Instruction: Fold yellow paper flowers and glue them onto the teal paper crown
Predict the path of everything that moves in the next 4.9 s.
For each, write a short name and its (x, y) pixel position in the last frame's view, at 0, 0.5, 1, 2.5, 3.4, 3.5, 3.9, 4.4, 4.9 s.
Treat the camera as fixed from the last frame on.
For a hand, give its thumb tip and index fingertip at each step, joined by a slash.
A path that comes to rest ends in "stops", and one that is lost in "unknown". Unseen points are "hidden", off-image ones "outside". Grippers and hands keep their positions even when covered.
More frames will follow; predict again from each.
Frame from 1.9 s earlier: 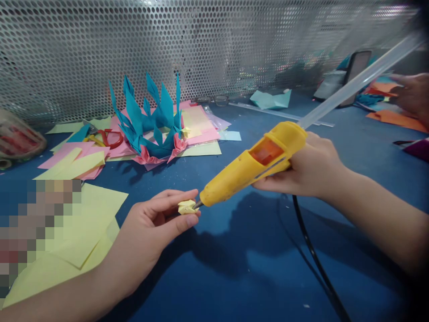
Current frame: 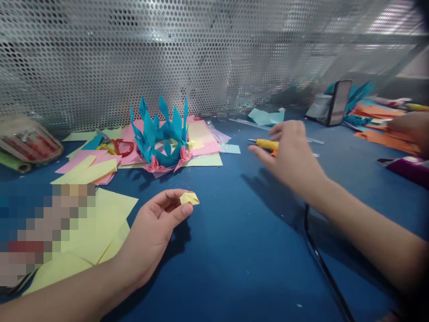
yellow paper flower: (190, 199) (195, 202) (200, 196) (208, 179) (213, 178) (216, 176) (216, 185) (204, 191) (204, 189)
teal paper crown: (163, 141) (163, 141) (163, 141) (135, 152) (145, 144) (148, 147) (163, 160) (168, 167) (169, 165)
left hand: (200, 201)/(190, 194) (204, 203)/(200, 199) (205, 201)/(203, 194) (180, 140)/(179, 134) (172, 130)/(168, 128) unknown
right hand: (250, 151)/(267, 139) (202, 224)/(196, 217) (212, 202)/(205, 207) (217, 182)/(216, 185) (222, 181)/(222, 185) (224, 179)/(224, 183) (225, 187)/(225, 191) (213, 193)/(210, 196) (213, 193)/(210, 194)

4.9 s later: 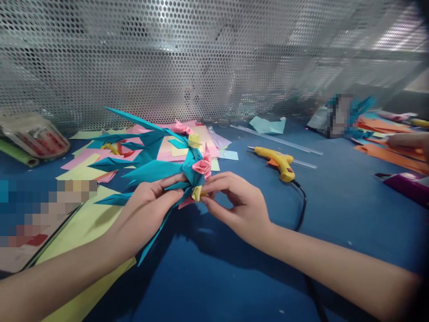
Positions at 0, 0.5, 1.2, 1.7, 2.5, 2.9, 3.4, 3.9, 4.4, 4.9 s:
yellow paper flower: (197, 192) (197, 192) (196, 192) (195, 194) (192, 202) (192, 202) (188, 200) (186, 196) (170, 168) (192, 202)
teal paper crown: (166, 168) (166, 168) (164, 169) (166, 171) (169, 170) (167, 171) (162, 169) (162, 165) (156, 149) (183, 163)
left hand: (191, 187)/(198, 177) (188, 187)/(198, 176) (192, 190)/(215, 178) (195, 199)/(209, 180) (201, 211)/(197, 205) (202, 207)/(197, 204) (193, 201)/(189, 204) (191, 197)/(192, 197) (183, 173)/(184, 164) (199, 208)/(211, 194)
right hand: (205, 197)/(202, 197) (205, 197)/(202, 197) (204, 197)/(201, 195) (204, 197)/(199, 196) (198, 204)/(193, 209) (198, 201)/(194, 207) (203, 198)/(190, 205) (208, 193)/(201, 206) (210, 181)/(208, 184) (190, 223)/(195, 191)

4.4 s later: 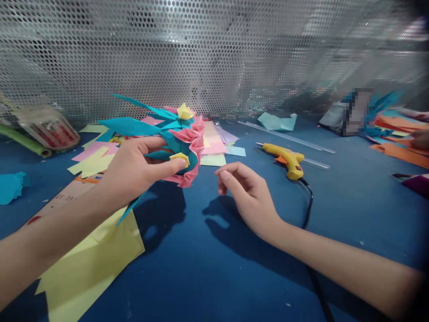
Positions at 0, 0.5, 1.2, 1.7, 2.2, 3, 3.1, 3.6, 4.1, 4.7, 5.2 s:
yellow paper flower: (180, 159) (201, 193) (202, 198) (204, 201) stops
teal paper crown: (166, 140) (192, 155) (193, 154) stops
left hand: (193, 165)/(194, 156) (208, 199)/(220, 186) (197, 199)/(205, 198) (198, 197)/(205, 199) (199, 203)/(209, 199) (202, 202)/(211, 196) (202, 202)/(211, 195) (201, 201)/(210, 193) (200, 198)/(210, 194) stops
right hand: (219, 174)/(216, 177) (198, 214)/(203, 183) (200, 214)/(207, 193) (201, 210)/(205, 200) (201, 210)/(204, 207) (201, 210)/(205, 207) (201, 209)/(204, 206) stops

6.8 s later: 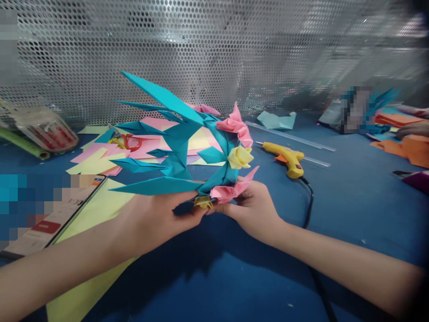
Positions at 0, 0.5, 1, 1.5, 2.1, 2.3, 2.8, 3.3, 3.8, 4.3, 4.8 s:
yellow paper flower: (204, 202) (204, 201) (204, 201) (205, 200) (214, 190) (217, 180) (223, 169) (220, 173) (219, 176) (220, 177) (226, 163)
teal paper crown: (195, 152) (194, 155) (191, 160) (193, 160) (197, 163) (196, 156) (200, 151) (196, 156) (194, 157) (194, 158) (199, 152)
left hand: (199, 198)/(207, 197) (197, 200)/(201, 204) (200, 204)/(209, 200) (206, 208)/(216, 193) (167, 121)/(180, 146) (157, 103)/(176, 131) (183, 141)/(184, 126) (196, 178)/(198, 147) (199, 179)/(191, 144) (199, 175)/(192, 144) (182, 149)/(171, 117)
right hand: (202, 209)/(204, 207) (202, 211)/(208, 203) (203, 224)/(208, 197) (211, 219)/(209, 195) (227, 172)/(225, 192) (230, 163)/(229, 186) (230, 157)/(224, 180) (230, 160)/(221, 190) (229, 161)/(223, 193) (230, 161)/(221, 189) (230, 159)/(224, 176)

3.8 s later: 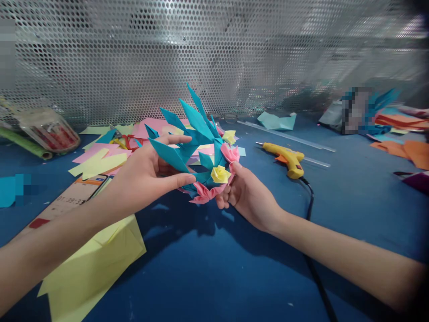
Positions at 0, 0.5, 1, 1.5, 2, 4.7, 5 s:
yellow paper flower: (220, 175) (221, 176) (227, 162) (236, 156) (236, 156) (215, 151) (214, 151)
teal paper crown: (196, 157) (196, 157) (200, 152) (205, 152) (205, 152) (184, 144) (184, 145)
left hand: (200, 178)/(193, 144) (200, 174)/(194, 144) (183, 149)/(173, 118) (176, 151)/(175, 124) (166, 151)/(172, 127) (157, 146)/(161, 147) unknown
right hand: (229, 161)/(224, 193) (231, 161)/(222, 188) (231, 158)/(225, 175) (241, 147)/(243, 175) (241, 149)/(241, 173) (231, 155)/(217, 156) (227, 159)/(209, 162)

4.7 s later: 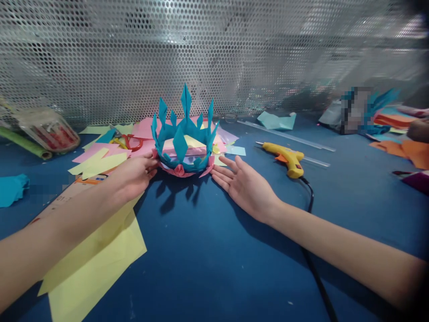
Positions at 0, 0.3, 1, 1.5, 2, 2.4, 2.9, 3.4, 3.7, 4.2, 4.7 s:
yellow paper flower: (215, 150) (214, 151) (214, 151) (213, 156) (210, 157) (208, 157) (207, 158) (205, 160) (207, 171) (219, 196) (217, 197)
teal paper crown: (184, 143) (185, 144) (185, 144) (185, 144) (182, 147) (180, 149) (180, 150) (179, 152) (180, 159) (183, 179) (183, 183)
right hand: (232, 155)/(217, 155) (227, 158)/(209, 162) (216, 170)/(214, 172) (214, 160)/(219, 152) (210, 154)/(210, 149) (208, 156)/(208, 155) (208, 158)/(209, 159) (207, 161)/(208, 161) (208, 172)/(210, 173) (218, 198)/(222, 198) (217, 198)/(219, 198)

